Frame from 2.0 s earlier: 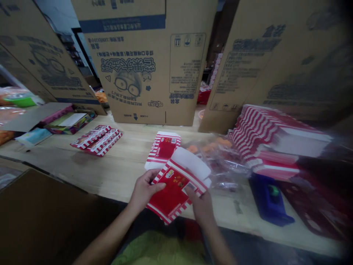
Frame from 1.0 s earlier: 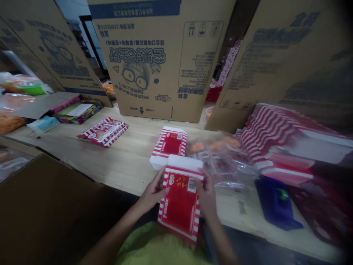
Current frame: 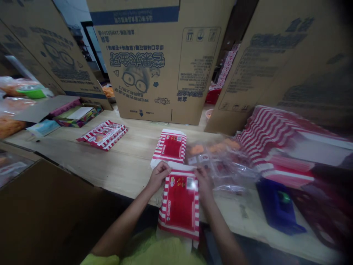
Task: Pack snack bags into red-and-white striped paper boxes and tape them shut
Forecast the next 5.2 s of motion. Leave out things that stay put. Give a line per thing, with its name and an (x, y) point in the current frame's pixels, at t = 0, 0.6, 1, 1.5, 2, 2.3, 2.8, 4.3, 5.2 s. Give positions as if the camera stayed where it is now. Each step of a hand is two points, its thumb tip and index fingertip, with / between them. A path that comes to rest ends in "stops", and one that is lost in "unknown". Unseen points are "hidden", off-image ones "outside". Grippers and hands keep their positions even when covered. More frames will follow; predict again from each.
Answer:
red-and-white striped paper box: (180, 202) (180, 205) (179, 207) (179, 209) (180, 211) (181, 211) (182, 212) (177, 209) (175, 208)
left hand: (171, 169)/(167, 170) (174, 168)/(172, 170) (176, 180)/(166, 160) (172, 183)/(172, 167) (174, 185)/(172, 171) (172, 170)/(170, 172) (175, 180)/(177, 171) (167, 177)/(168, 174) (163, 177)/(164, 171)
right hand: (194, 170)/(195, 167) (193, 169)/(192, 168) (190, 169)/(189, 167) (189, 173)/(187, 169) (188, 176)/(190, 175) (188, 176)/(188, 175) (192, 177)/(193, 176) (187, 179)/(184, 170) (189, 176)/(193, 173)

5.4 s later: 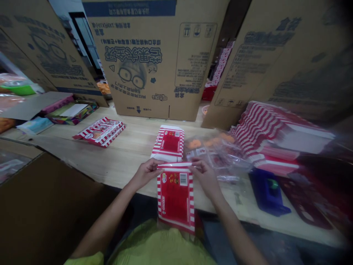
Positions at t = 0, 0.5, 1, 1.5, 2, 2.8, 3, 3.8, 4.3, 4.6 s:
red-and-white striped paper box: (176, 197) (177, 199) (177, 200) (180, 201) (180, 199) (187, 188) (189, 185) (177, 183) (176, 197) (177, 193)
left hand: (163, 170)/(164, 165) (165, 171)/(166, 166) (165, 171)/(165, 167) (167, 172)/(166, 170) (170, 179)/(171, 174) (178, 195)/(185, 184) (179, 192)/(185, 181) (191, 193)/(173, 153) (172, 174)/(170, 166) (169, 172)/(169, 166)
right hand: (190, 165)/(192, 167) (190, 164)/(192, 165) (190, 172)/(191, 169) (189, 173)/(188, 166) (188, 180)/(188, 170) (201, 189)/(204, 182) (202, 186)/(204, 180) (198, 160)/(202, 161) (198, 176)/(198, 162) (190, 176)/(190, 171)

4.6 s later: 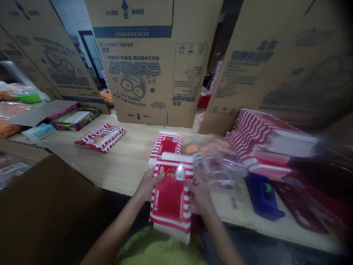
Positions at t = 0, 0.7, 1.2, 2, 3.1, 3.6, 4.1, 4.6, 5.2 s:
red-and-white striped paper box: (172, 194) (172, 202) (173, 206) (174, 209) (171, 211) (175, 211) (177, 209) (175, 209) (178, 203)
left hand: (165, 174)/(166, 169) (164, 182)/(161, 167) (165, 183)/(165, 174) (165, 185)/(166, 172) (161, 184)/(164, 177) (168, 180)/(171, 177) (170, 180)/(172, 176) (168, 180)/(170, 175) (166, 176)/(168, 170)
right hand: (185, 178)/(185, 173) (187, 172)/(185, 167) (183, 171)/(183, 171) (183, 176)/(182, 178) (181, 185)/(177, 179) (188, 189)/(184, 176) (275, 204)/(280, 209) (277, 209)/(284, 214) (239, 205)/(242, 197)

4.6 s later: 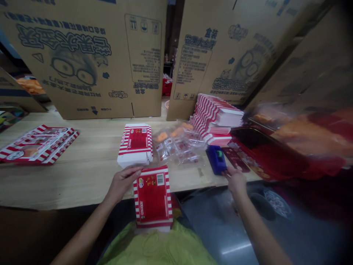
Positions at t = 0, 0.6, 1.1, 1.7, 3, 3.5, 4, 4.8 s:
red-and-white striped paper box: (153, 197) (155, 190) (156, 162) (162, 167) (171, 157) (162, 195) (160, 195) (158, 193)
left hand: (141, 172)/(143, 167) (138, 169)/(139, 163) (146, 178)/(154, 169) (154, 186)/(161, 180) (148, 173)/(146, 162) (151, 196)/(150, 172) (143, 185)/(144, 174) (143, 189)/(138, 173)
right hand: (226, 167)/(230, 169) (203, 173)/(205, 167) (166, 162)/(176, 162) (165, 166)/(169, 165) (158, 181)/(146, 178) (150, 171)/(148, 158) (146, 170)/(146, 165) (147, 170)/(146, 166)

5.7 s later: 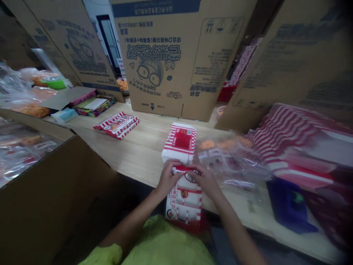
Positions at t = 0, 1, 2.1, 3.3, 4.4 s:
red-and-white striped paper box: (185, 198) (187, 199) (179, 170) (175, 160) (169, 167)
clear plastic snack bag: hidden hidden hidden (227, 153) (218, 191)
left hand: (183, 172)/(181, 166) (184, 176)/(182, 166) (164, 155)/(163, 153) (154, 161)/(154, 160) (151, 162)/(152, 158)

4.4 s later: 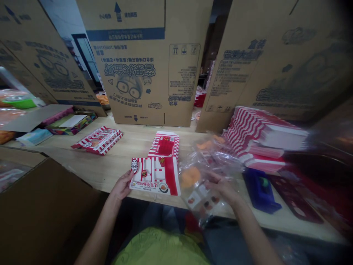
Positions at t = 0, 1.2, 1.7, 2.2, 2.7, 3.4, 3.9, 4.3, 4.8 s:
red-and-white striped paper box: (155, 176) (162, 184) (160, 188) (167, 189) (173, 188) (175, 186) (178, 181) (176, 188) (179, 180)
clear plastic snack bag: (200, 190) (190, 192) (189, 200) (170, 187) (171, 184) (173, 183) (175, 179) (176, 194) (179, 178)
left hand: (137, 174)/(138, 170) (142, 176)/(142, 173) (141, 177)/(141, 174) (146, 180)/(146, 178) (149, 180)/(149, 178) (149, 181)/(149, 178) (154, 186)/(153, 180) (160, 183)/(157, 163) (165, 185)/(153, 174)
right hand: (205, 184)/(201, 171) (187, 179)/(189, 171) (210, 195)/(212, 195) (198, 190)/(194, 189) (194, 190)/(193, 186) (194, 187)/(198, 186) (197, 176)/(198, 175) (183, 173)/(182, 177) (198, 184)/(205, 173)

